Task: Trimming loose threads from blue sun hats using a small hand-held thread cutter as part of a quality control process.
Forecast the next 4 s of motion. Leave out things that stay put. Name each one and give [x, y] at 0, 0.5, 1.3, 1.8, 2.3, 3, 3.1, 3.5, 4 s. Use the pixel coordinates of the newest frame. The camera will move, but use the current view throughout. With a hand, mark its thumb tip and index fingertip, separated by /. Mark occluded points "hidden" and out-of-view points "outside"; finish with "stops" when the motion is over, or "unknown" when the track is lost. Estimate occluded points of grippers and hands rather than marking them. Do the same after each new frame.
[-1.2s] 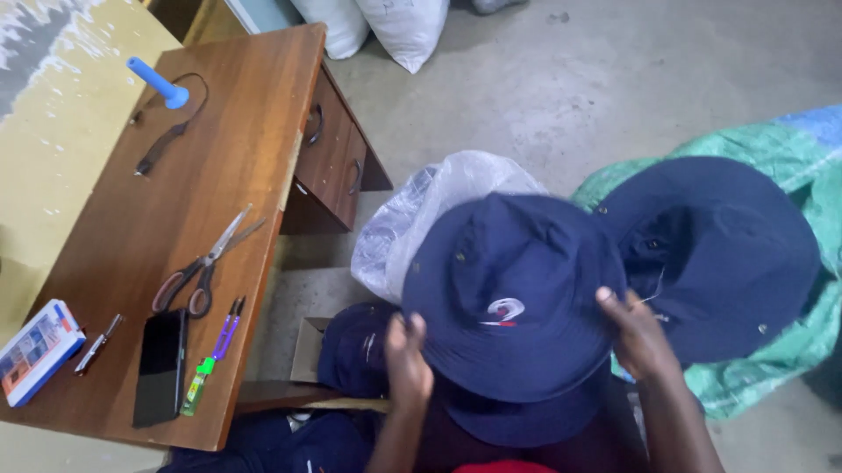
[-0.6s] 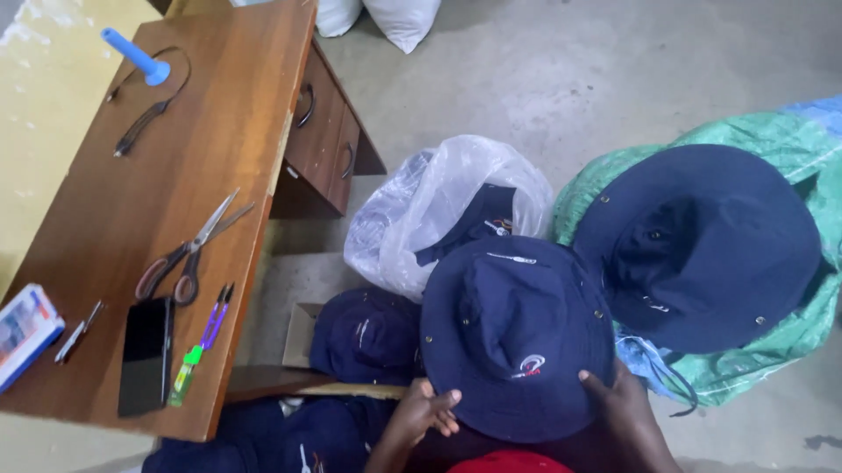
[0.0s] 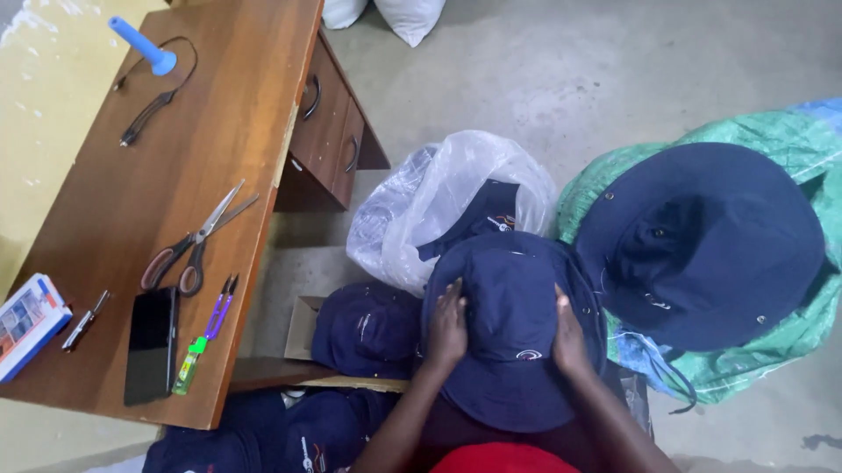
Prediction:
left hand: [461, 300]/[458, 278] [525, 429]/[527, 396] [491, 346]/[482, 361] [534, 424]/[529, 410] [516, 368]/[468, 310] [438, 278]/[441, 252] [451, 284]/[457, 262] [436, 327]/[421, 311] [431, 321]/[419, 323]
right hand: [567, 299]/[553, 282] [595, 369]/[608, 364] [565, 339]/[566, 326] [635, 335]/[626, 319] [510, 362]/[559, 308] [571, 270]/[546, 248] [554, 262]/[530, 257] [552, 309]/[550, 290] [585, 320]/[596, 321]

